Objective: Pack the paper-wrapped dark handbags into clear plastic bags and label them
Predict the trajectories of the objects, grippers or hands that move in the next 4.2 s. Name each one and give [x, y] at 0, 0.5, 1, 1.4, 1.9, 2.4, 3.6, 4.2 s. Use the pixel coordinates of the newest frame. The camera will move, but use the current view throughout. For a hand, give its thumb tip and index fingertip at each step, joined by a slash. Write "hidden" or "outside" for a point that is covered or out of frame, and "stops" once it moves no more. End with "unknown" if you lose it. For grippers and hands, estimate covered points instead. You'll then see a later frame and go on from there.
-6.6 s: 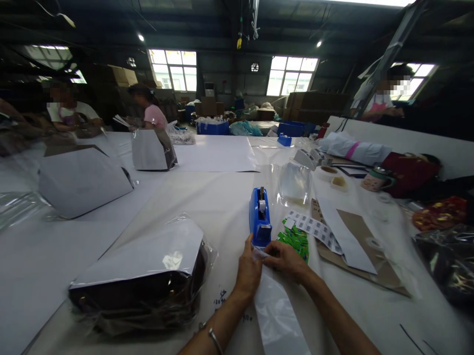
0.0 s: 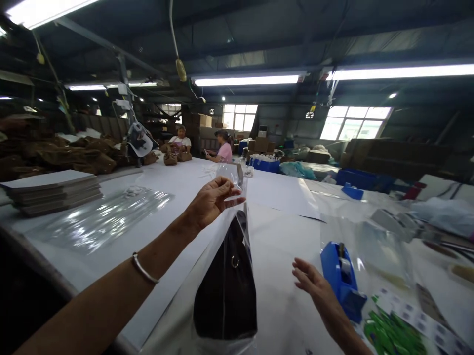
bagged paper-wrapped dark handbag: [226, 281] [238, 310] [265, 300] [285, 294] [288, 302] [287, 313] [278, 294] [279, 304]
left hand: [232, 183]/[229, 186] [252, 172]/[248, 174] [242, 177]/[241, 176] [220, 202]/[216, 205] [275, 240]/[275, 225] [260, 233]/[254, 233] [239, 224]/[237, 230] [242, 219]/[239, 224]
right hand: [296, 268]/[295, 261] [316, 270]/[311, 265] unknown

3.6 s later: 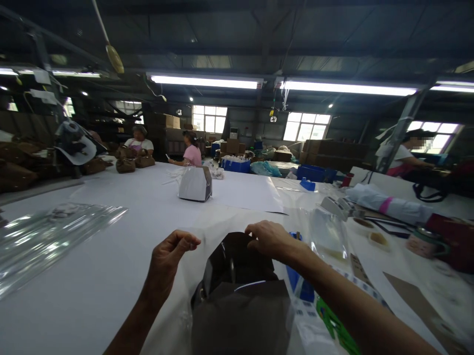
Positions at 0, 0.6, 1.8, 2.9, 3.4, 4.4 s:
bagged paper-wrapped dark handbag: [241, 301] [242, 312] [244, 303] [229, 301] [231, 291] [228, 290]
left hand: [192, 236]/[192, 242] [196, 230]/[195, 235] [190, 254]/[188, 251] unknown
right hand: [252, 247]/[247, 240] [243, 255]/[234, 260] [300, 269]/[296, 264] [276, 312]/[259, 303] [280, 307]/[265, 300] [359, 336]/[355, 344]

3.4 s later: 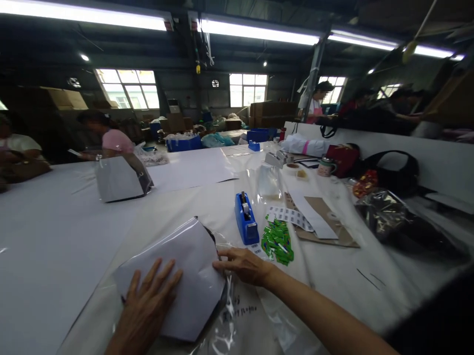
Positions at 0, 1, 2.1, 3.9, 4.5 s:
bagged paper-wrapped dark handbag: [176, 281] [174, 281] [174, 289] [170, 291] [174, 287]
left hand: [165, 290]/[179, 274] [170, 294]/[179, 273] outside/[204, 305] [174, 286]/[190, 274] [153, 254]/[159, 251]
right hand: [229, 266]/[214, 268] [288, 250]/[286, 257] [240, 331]/[246, 332] [173, 288]/[161, 270] [178, 284]/[167, 265]

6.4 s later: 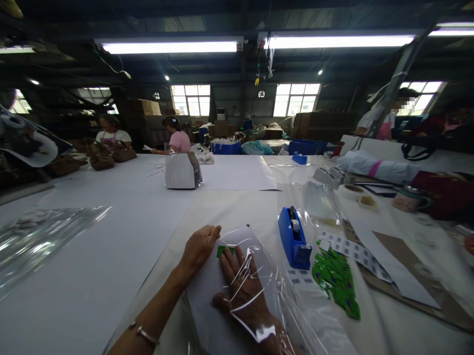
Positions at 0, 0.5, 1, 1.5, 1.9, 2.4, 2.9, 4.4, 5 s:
bagged paper-wrapped dark handbag: [232, 286] [232, 288] [224, 287] [222, 285] [223, 285] [226, 288] [222, 283] [228, 271] [229, 271]
small green tag: [224, 251] [224, 251] [222, 245] [223, 240] stops
left hand: [220, 225]/[219, 240] [220, 226]/[221, 239] [220, 272]/[228, 253] [210, 270]/[215, 250] [186, 247]/[191, 241] [191, 256]/[190, 242] [221, 258]/[227, 241] [235, 274]/[234, 249] [238, 285]/[237, 252]
right hand: [215, 293]/[222, 256] [213, 291]/[221, 256] [220, 277]/[218, 253] [218, 274]/[221, 250] [205, 288]/[221, 251] [209, 282]/[220, 247] [218, 275]/[217, 248] [242, 277]/[242, 252] [241, 303]/[233, 300]

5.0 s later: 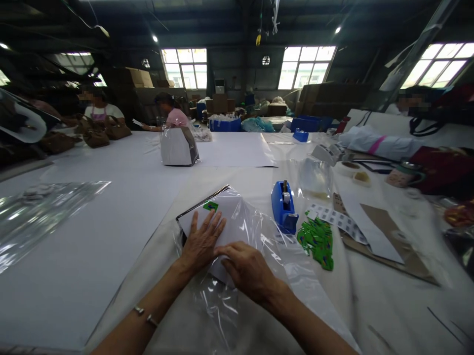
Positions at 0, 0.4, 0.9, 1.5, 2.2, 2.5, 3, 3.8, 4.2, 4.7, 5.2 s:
left hand: [228, 246]/[227, 220] [227, 249]/[228, 221] [214, 263]/[220, 251] [195, 275]/[193, 282] [186, 273]/[187, 283] [193, 257]/[191, 263] [202, 260]/[197, 268] [200, 260]/[198, 267] [205, 256]/[205, 257] [215, 244]/[216, 248] [215, 242]/[215, 248]
right hand: [227, 258]/[220, 256] [251, 288]/[247, 289] [227, 339]/[228, 296] [240, 316]/[230, 299] [241, 307]/[232, 306] [245, 278]/[243, 289] [238, 275]/[239, 276] [242, 268]/[244, 274] [243, 265]/[249, 265] [260, 259]/[263, 259] [294, 205]/[292, 213]

